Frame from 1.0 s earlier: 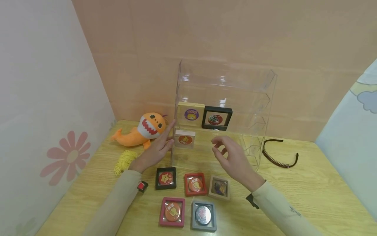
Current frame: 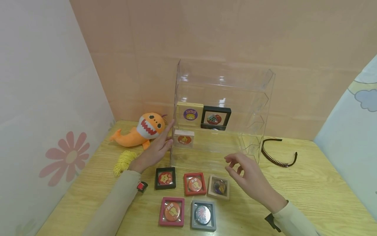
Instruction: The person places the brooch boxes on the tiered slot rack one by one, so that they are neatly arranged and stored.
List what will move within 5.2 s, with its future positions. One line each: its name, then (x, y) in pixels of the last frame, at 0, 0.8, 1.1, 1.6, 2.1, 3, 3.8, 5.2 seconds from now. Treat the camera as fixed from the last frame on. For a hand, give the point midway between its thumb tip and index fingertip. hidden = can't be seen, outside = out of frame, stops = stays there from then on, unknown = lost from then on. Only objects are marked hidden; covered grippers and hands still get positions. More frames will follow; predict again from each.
beige brooch box with dark badge: (219, 187) (219, 187) (219, 187) (219, 187) (219, 187) (221, 188) (222, 189) (222, 177)
right hand: (229, 165) (231, 183) (230, 187) (228, 190) (227, 190) (231, 193) (233, 188) (235, 178)

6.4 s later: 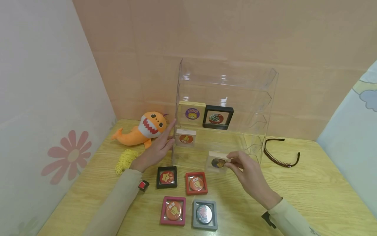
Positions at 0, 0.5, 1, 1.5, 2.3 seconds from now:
beige brooch box with dark badge: (217, 162) (215, 155) (212, 148) (210, 141) (207, 136)
right hand: (230, 164) (227, 156) (225, 150) (223, 142) (219, 136)

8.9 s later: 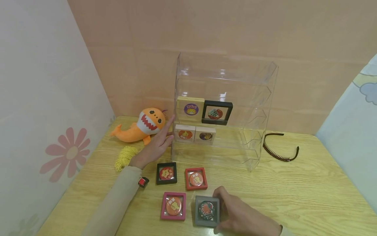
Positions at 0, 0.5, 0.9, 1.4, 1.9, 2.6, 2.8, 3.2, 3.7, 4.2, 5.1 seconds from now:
gray brooch box: (207, 211) (206, 212) (207, 208) (214, 188) (222, 170) (228, 147) (228, 142) (228, 138) (227, 135) (225, 134) (224, 137)
right hand: (216, 219) (216, 214) (218, 206) (226, 189) (236, 172) (242, 148) (242, 143) (241, 138) (239, 134) (237, 134) (236, 136)

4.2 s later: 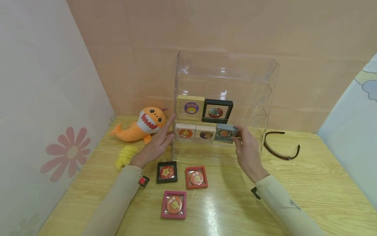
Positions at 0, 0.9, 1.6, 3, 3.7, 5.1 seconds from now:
red brooch box: (196, 178) (196, 178) (196, 178) (197, 177) (200, 179) (202, 184)
right hand: (237, 133) (237, 135) (232, 150) (206, 180) (209, 182) (213, 182)

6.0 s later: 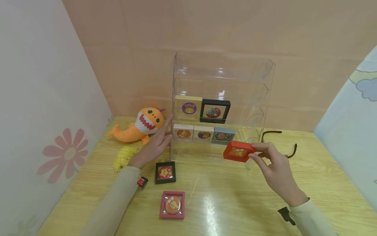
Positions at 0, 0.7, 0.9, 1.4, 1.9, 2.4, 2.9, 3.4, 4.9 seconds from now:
red brooch box: (239, 151) (250, 133) (251, 131) (249, 128) (247, 130) (245, 135) (244, 136) stops
right hand: (257, 154) (269, 135) (269, 131) (267, 128) (263, 130) (260, 133) (259, 135) (257, 137) (216, 171)

